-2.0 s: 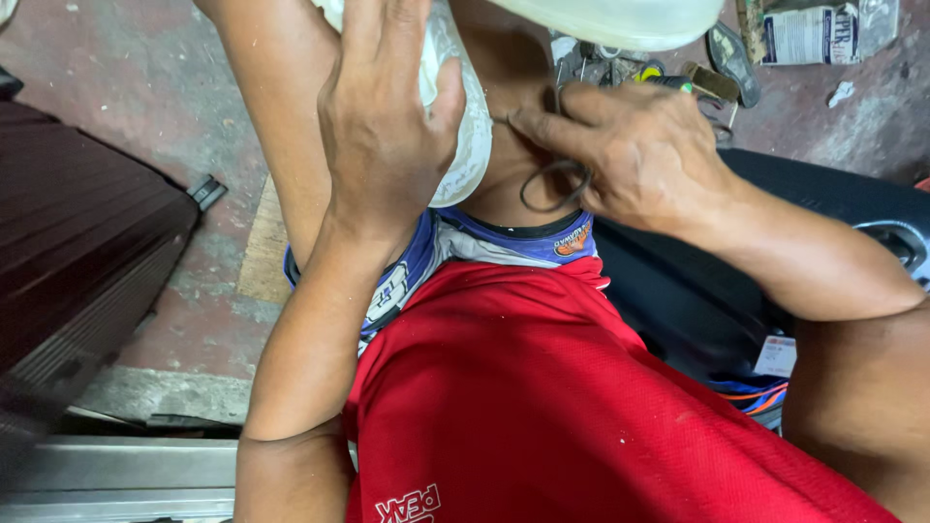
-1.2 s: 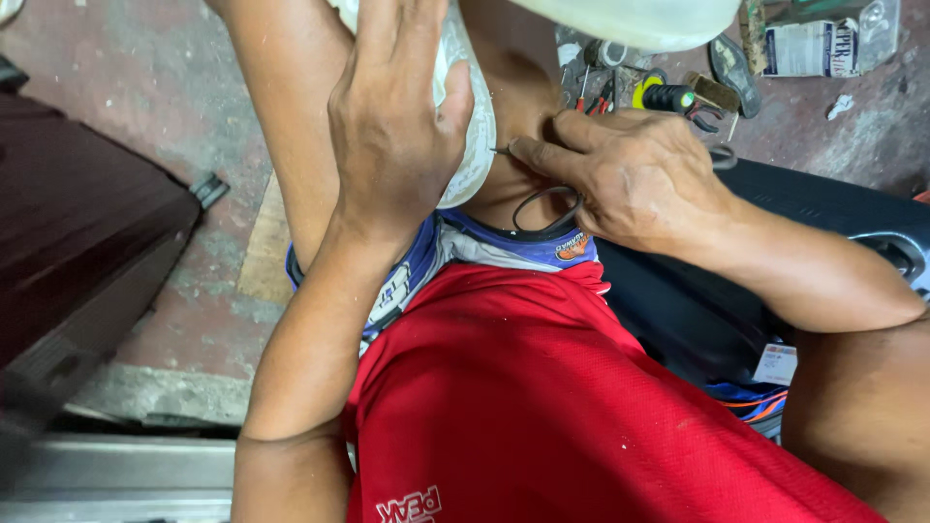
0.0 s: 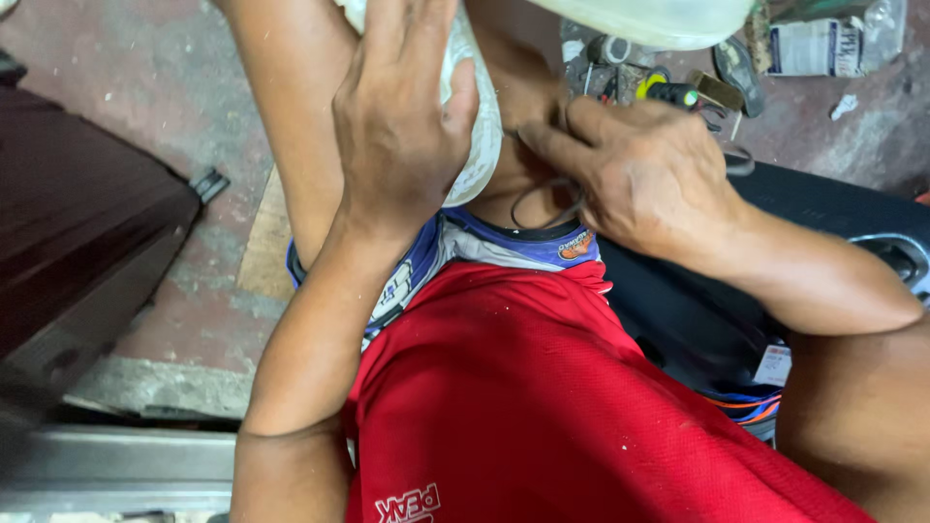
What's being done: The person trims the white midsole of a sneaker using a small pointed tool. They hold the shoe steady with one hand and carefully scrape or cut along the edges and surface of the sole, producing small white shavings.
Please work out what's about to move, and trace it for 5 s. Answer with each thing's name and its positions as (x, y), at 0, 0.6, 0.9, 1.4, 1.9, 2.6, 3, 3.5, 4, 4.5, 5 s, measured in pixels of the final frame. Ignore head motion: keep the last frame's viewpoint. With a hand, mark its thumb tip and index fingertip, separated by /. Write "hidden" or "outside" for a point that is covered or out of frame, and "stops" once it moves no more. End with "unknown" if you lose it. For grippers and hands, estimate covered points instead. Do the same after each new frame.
right hand: (557, 179)/(523, 124) (558, 182)/(531, 137) (545, 191)/(530, 130) (563, 201)/(521, 148) (572, 172)/(533, 119) (563, 190)/(528, 128) (546, 195)/(525, 134) (572, 194)/(518, 146) (569, 187)/(519, 136) (554, 192)/(527, 141) (564, 199)/(517, 146)

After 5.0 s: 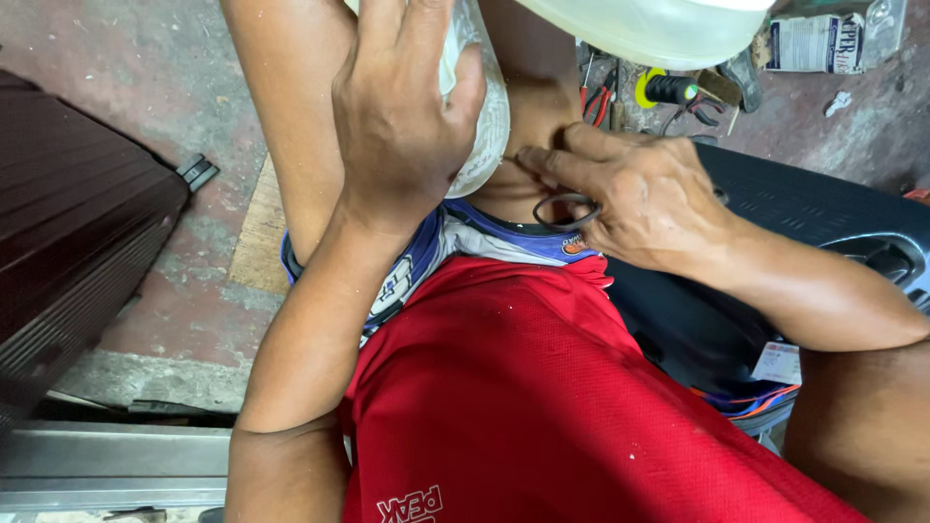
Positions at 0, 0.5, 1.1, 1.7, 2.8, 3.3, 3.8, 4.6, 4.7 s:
dark metal scissors: (575, 193) (577, 181) (575, 192) (571, 203) (576, 197) (574, 204) (572, 202) (578, 186) (580, 163)
right hand: (568, 200)/(521, 145) (548, 193)/(525, 133) (572, 203)/(527, 143) (570, 194)/(523, 145) (568, 200)/(516, 158) (566, 204)/(507, 159) (577, 205)/(516, 148) (565, 191)/(516, 129) (564, 188)/(529, 124)

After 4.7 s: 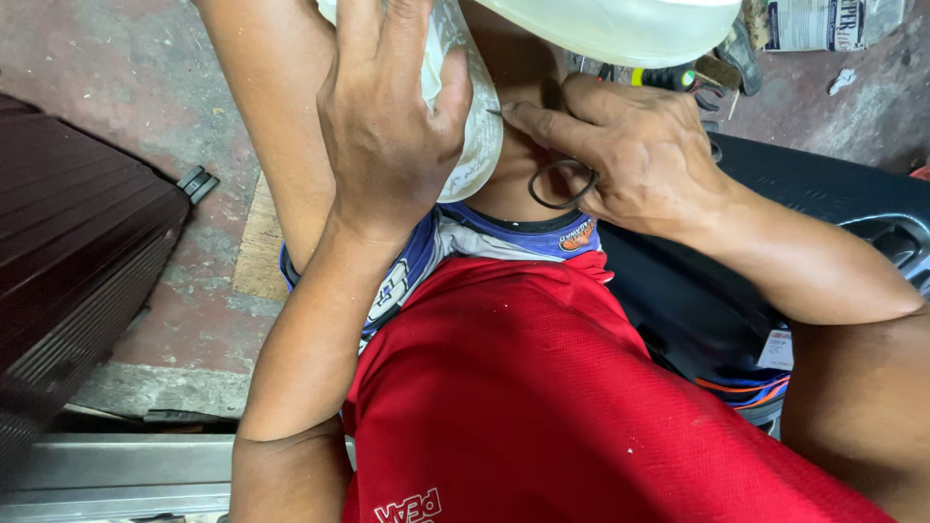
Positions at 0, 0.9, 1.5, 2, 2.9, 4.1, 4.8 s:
yellow sneaker with peeled white sole: (448, 35) (562, 8) outside outside outside outside (188, 79)
dark metal scissors: (573, 157) (584, 137) (567, 197) (874, 95) (680, 201) (620, 120) (599, 132)
left hand: (452, 62)/outside (456, 50)/outside (448, 49)/outside (450, 53)/outside (479, 65)/outside (304, 3)/outside (330, 185)/(304, 145)
right hand: (557, 182)/(519, 119) (569, 167)/(525, 101) (574, 187)/(507, 143) (729, 93)/(733, 46) (652, 235)/(624, 203) (624, 136)/(600, 93) (593, 143)/(581, 108)

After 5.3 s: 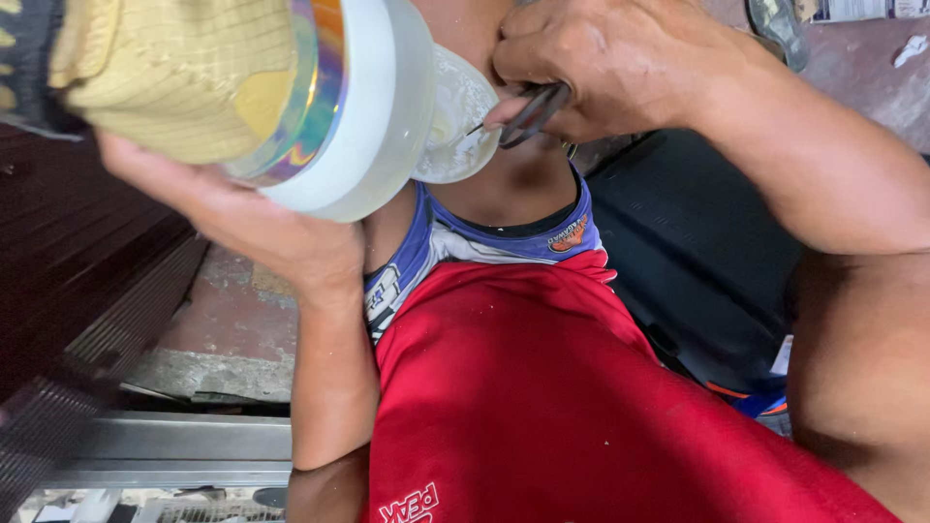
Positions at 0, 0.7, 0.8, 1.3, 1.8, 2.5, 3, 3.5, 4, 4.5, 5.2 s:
yellow sneaker with peeled white sole: (276, 87) (316, 84) (320, 81) (384, 88) (398, 84) (400, 77) (407, 81) (403, 71) (416, 67) stops
dark metal scissors: (529, 112) (521, 118) (514, 129) (521, 136) (523, 128) (523, 125) (534, 133) (522, 131) (519, 129) (523, 120) (513, 123)
left hand: (340, 131)/(142, 105) (391, 142)/(341, 93) (392, 123)/(341, 69) (367, 84)/(338, 40) (357, 93)/(334, 56) (355, 90)/(344, 74) (356, 84)/(349, 84) (359, 85)/(352, 75) stops
right hand: (490, 122)/(536, 76) (490, 124)/(529, 87) (503, 136)/(492, 99) (507, 141)/(528, 104) (491, 135)/(490, 98) (484, 124)/(502, 88) (493, 142)/(521, 99) (480, 119)/(486, 90) (473, 128)/(503, 95) (489, 133)/(501, 90) (472, 125)/(484, 86)

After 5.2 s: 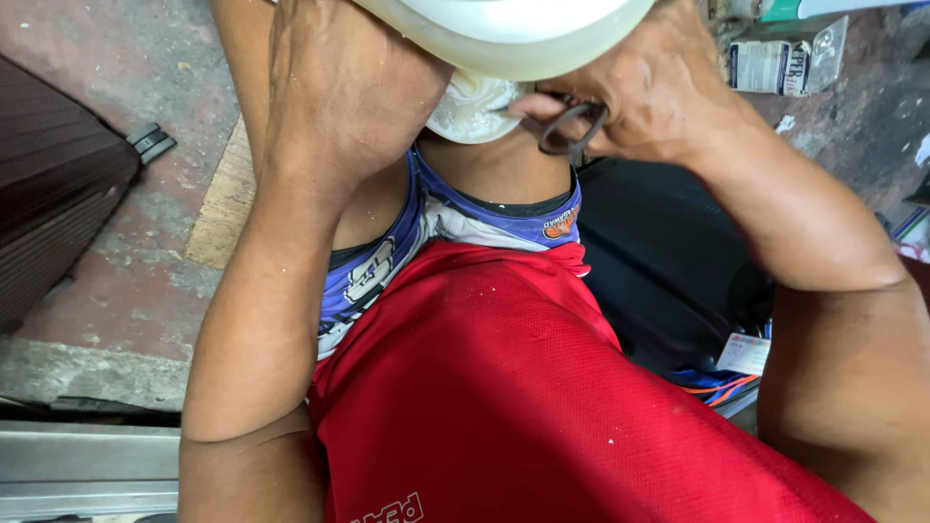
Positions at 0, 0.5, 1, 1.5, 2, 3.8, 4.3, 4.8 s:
yellow sneaker with peeled white sole: (501, 35) (510, 40) (508, 40) (515, 36) (520, 41) hidden hidden (549, 44)
dark metal scissors: (570, 119) (581, 128) (579, 112) (577, 118) (580, 112) (586, 136) (598, 116) (588, 138)
left hand: (432, 30)/(423, 17) (446, 30)/(436, 21) (458, 33)/(446, 20) (462, 29)/(449, 16) (465, 28)/(452, 14) unknown
right hand: (528, 112)/(545, 75) (548, 114)/(562, 71) (544, 106)/(566, 62) (541, 122)/(567, 79) (560, 110)/(580, 51) (575, 124)/(595, 70) (584, 104)/(604, 75) (573, 119)/(598, 91)

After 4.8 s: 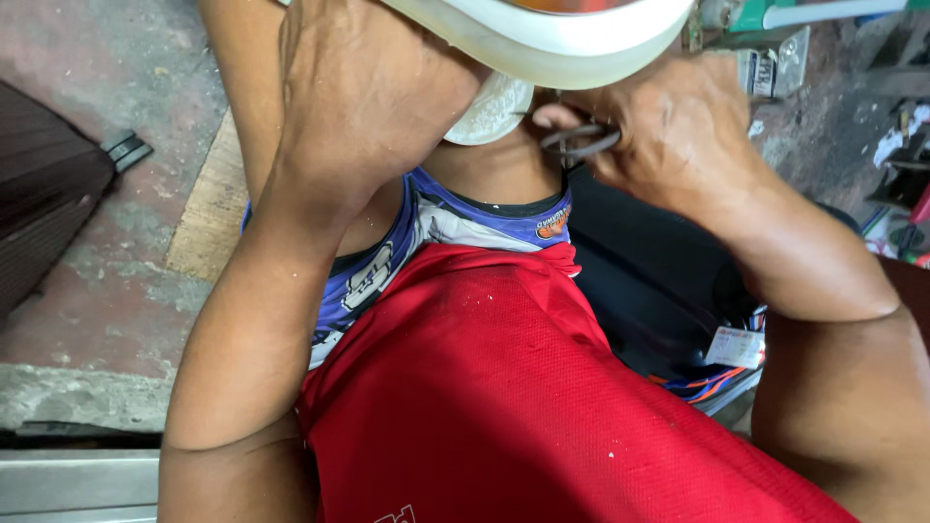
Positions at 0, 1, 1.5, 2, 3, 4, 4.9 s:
yellow sneaker with peeled white sole: (545, 36) (593, 38) (593, 34) (584, 38) (587, 40) (571, 32) (574, 26)
dark metal scissors: (578, 135) (583, 164) (583, 145) (565, 156) (572, 148) (556, 160) (563, 127)
left hand: (488, 21)/outside (513, 48)/(505, 12) (522, 54)/(524, 10) (526, 53)/(525, 10) (526, 58)/(521, 20) (492, 38)/(476, 6) (483, 33)/(465, 7)
right hand: (564, 115)/(587, 89) (608, 173)/(584, 118) (595, 166)/(560, 93) (570, 178)/(549, 123) (597, 176)/(560, 91) (556, 175)/(525, 117) (555, 160)/(545, 118)

